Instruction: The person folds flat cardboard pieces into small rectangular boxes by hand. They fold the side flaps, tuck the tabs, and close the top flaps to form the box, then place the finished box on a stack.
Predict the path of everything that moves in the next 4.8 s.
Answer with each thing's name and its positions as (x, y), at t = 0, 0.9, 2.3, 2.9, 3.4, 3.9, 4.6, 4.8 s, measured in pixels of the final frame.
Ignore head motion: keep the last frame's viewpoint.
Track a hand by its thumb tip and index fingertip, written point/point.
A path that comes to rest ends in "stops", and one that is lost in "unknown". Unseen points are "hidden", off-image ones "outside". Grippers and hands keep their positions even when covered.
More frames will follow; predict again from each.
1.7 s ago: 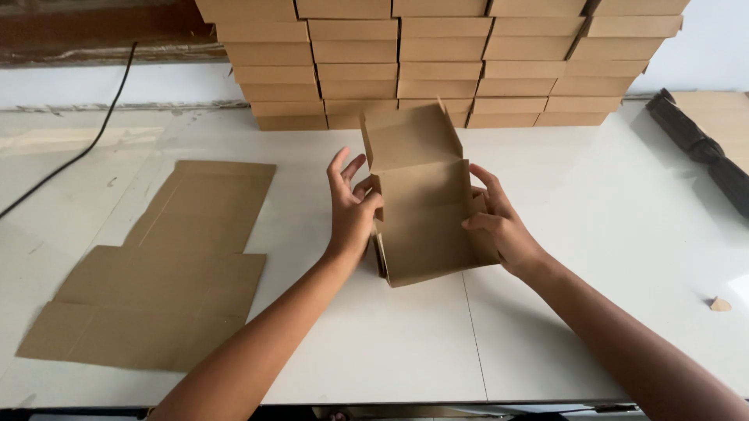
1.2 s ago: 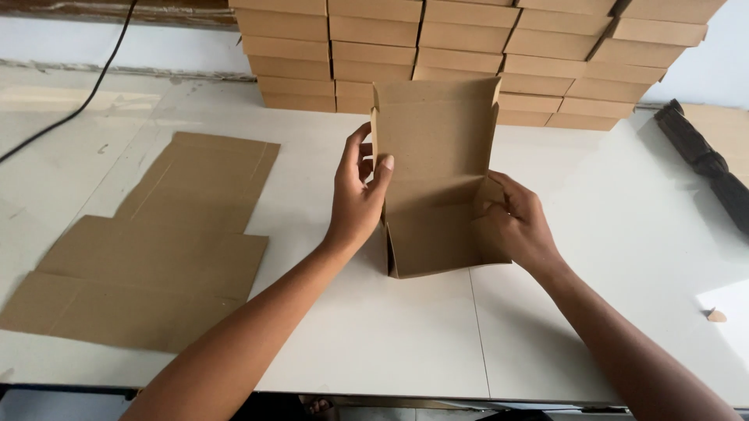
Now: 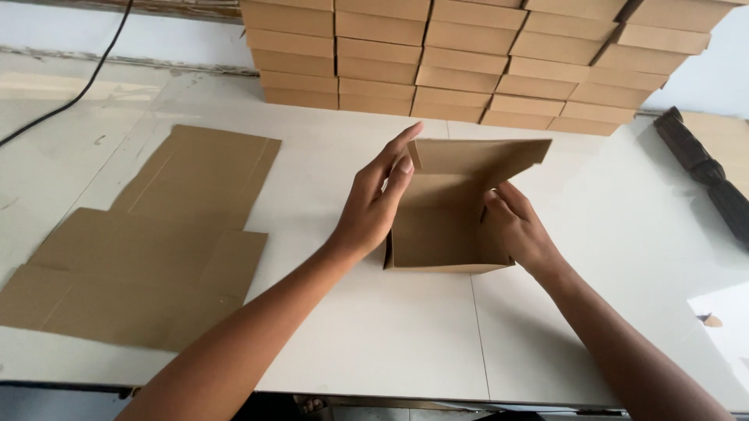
small brown cardboard box with lid: (454, 210) (452, 213) (465, 198) (440, 207) (436, 193) (441, 201) (434, 207) (436, 212)
left hand: (406, 165)/(415, 131) (403, 161)/(418, 138) (441, 192)/(411, 143) (388, 170)/(401, 146) (388, 161)/(395, 153) (396, 165)/(399, 155) (399, 173)/(396, 166) (397, 185)/(399, 169)
right hand: (485, 190)/(469, 169) (511, 186)/(512, 163) (508, 172)/(492, 182) (524, 209)/(497, 161) (483, 219)/(497, 153) (502, 204)/(488, 171) (497, 212)/(489, 181) (508, 224)/(489, 200)

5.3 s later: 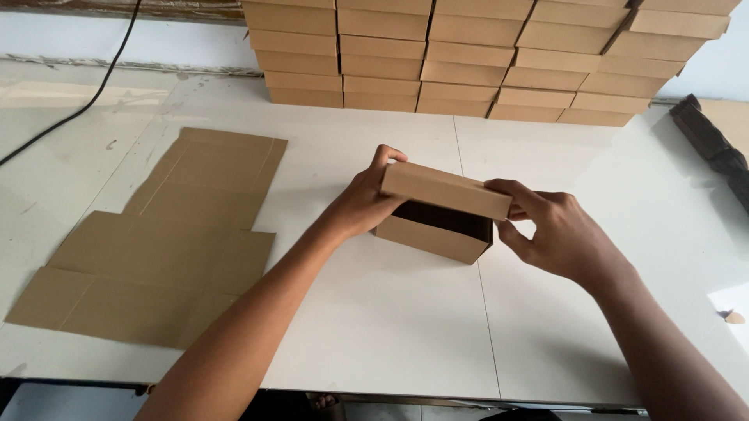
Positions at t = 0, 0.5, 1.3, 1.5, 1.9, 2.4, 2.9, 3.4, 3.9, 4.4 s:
small brown cardboard box with lid: (440, 210) (440, 214) (423, 203) (423, 201) (430, 190) (434, 189) (436, 187) (433, 182) (440, 175) (444, 173)
left hand: (408, 191)/(400, 174) (400, 242)/(414, 176) (371, 219)/(392, 175) (361, 224)/(382, 186) (380, 193)/(384, 174) (376, 191)/(390, 162) (451, 232)/(459, 185) (392, 193)/(395, 147) (389, 167)/(391, 146) (395, 170)/(391, 153)
right hand: (505, 223)/(486, 189) (507, 236)/(475, 189) (481, 237)/(465, 182) (483, 236)/(467, 181) (486, 220)/(472, 185) (471, 227)/(459, 191) (474, 227)/(461, 193) (478, 218)/(464, 186) (487, 209)/(475, 180) (470, 220)/(473, 176)

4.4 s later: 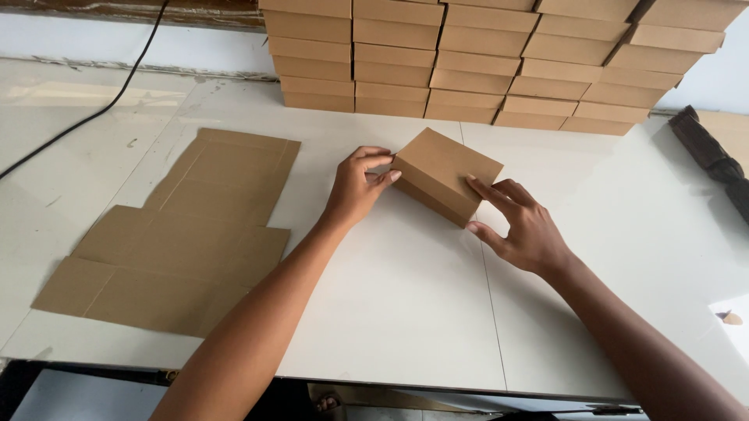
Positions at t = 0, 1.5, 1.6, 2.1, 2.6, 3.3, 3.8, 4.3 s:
small brown cardboard box with lid: (446, 177) outside outside outside outside stops
flat brown cardboard box blank: (180, 232) (180, 232) (180, 232) (180, 232) (180, 232) (180, 232) (186, 242) (335, 196)
left hand: (398, 174)/(394, 157) (416, 178)/(417, 183) (418, 184)/(420, 187) (416, 185)/(421, 185) (412, 188)/(419, 187) (401, 202)/(406, 210) (405, 205)/(414, 198) (445, 249)/(452, 251)
right hand: (470, 223)/(474, 180) outside/(646, 25) outside outside outside (186, 332)/(219, 242) (207, 346)/(211, 289) (413, 165)/(412, 164)

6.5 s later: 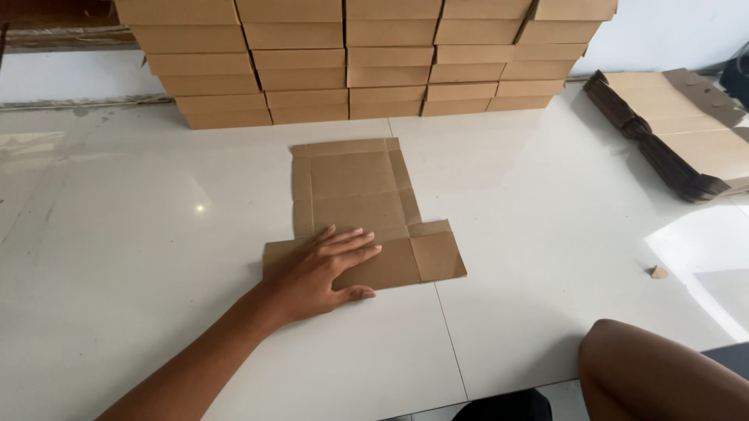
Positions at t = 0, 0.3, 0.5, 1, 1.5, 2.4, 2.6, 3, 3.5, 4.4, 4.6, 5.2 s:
flat brown cardboard box blank: (360, 222) (356, 219) (357, 219) (359, 224) (360, 231) (366, 239) (367, 238) (370, 239) (372, 237) (357, 265) (357, 278) (364, 286)
left hand: (377, 293)/(381, 250) (380, 291)/(379, 240) (374, 279)/(371, 239) (373, 293)/(359, 256) (341, 301)/(337, 292) (370, 280)/(362, 235) (339, 262)/(337, 227) (356, 269)/(347, 230) (376, 280)/(356, 225) (310, 232)/(304, 201) (298, 218)/(273, 202) (300, 218)/(298, 189)

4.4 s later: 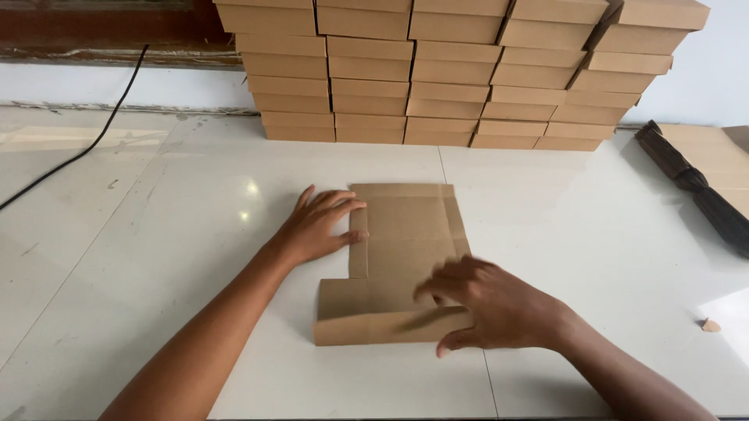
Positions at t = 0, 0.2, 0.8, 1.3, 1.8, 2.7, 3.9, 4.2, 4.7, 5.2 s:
flat brown cardboard box blank: (405, 269) (403, 281) (406, 292) (429, 285) (425, 274) (428, 275) (427, 246) (424, 247) (425, 248) (432, 251)
left hand: (364, 235)/(361, 207) (354, 221)/(333, 204) (357, 221)/(359, 195) (357, 211)/(358, 198) (377, 190)/(371, 159) (393, 201)/(389, 180) (393, 212)/(402, 195) (416, 219)/(409, 189) (400, 208)/(400, 185) (438, 230)/(440, 212)
right hand: (432, 345)/(415, 297) (435, 346)/(412, 344) (418, 257)/(414, 220) (406, 205)/(416, 169) (398, 197)/(409, 166) (422, 201)/(416, 183) (463, 211)/(457, 207) (454, 227)/(450, 226) (405, 210)/(409, 184) (437, 222)/(441, 186)

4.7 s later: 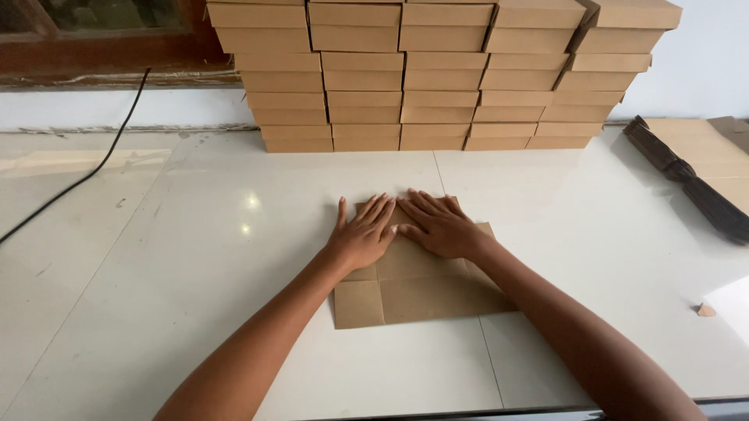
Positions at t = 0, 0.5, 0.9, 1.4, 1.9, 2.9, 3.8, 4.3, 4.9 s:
flat brown cardboard box blank: (421, 264) (428, 268) (422, 265) (433, 281) (429, 269) (419, 264) (461, 278) (438, 276) (436, 274)
left hand: (394, 226)/(393, 203) (433, 248)/(435, 228) (399, 245)/(399, 214) (386, 212)/(400, 192) (383, 214)/(391, 195) (401, 297)/(419, 236) (396, 254)/(368, 225) (404, 268)/(376, 235) (407, 258)/(381, 246)
right hand: (399, 228)/(402, 201) (432, 238)/(434, 201) (447, 244)/(439, 204) (450, 185)/(451, 174) (384, 392)/(329, 335) (423, 360)/(397, 328) (395, 395)/(401, 341) (401, 383)/(404, 364) (423, 355)/(419, 354)

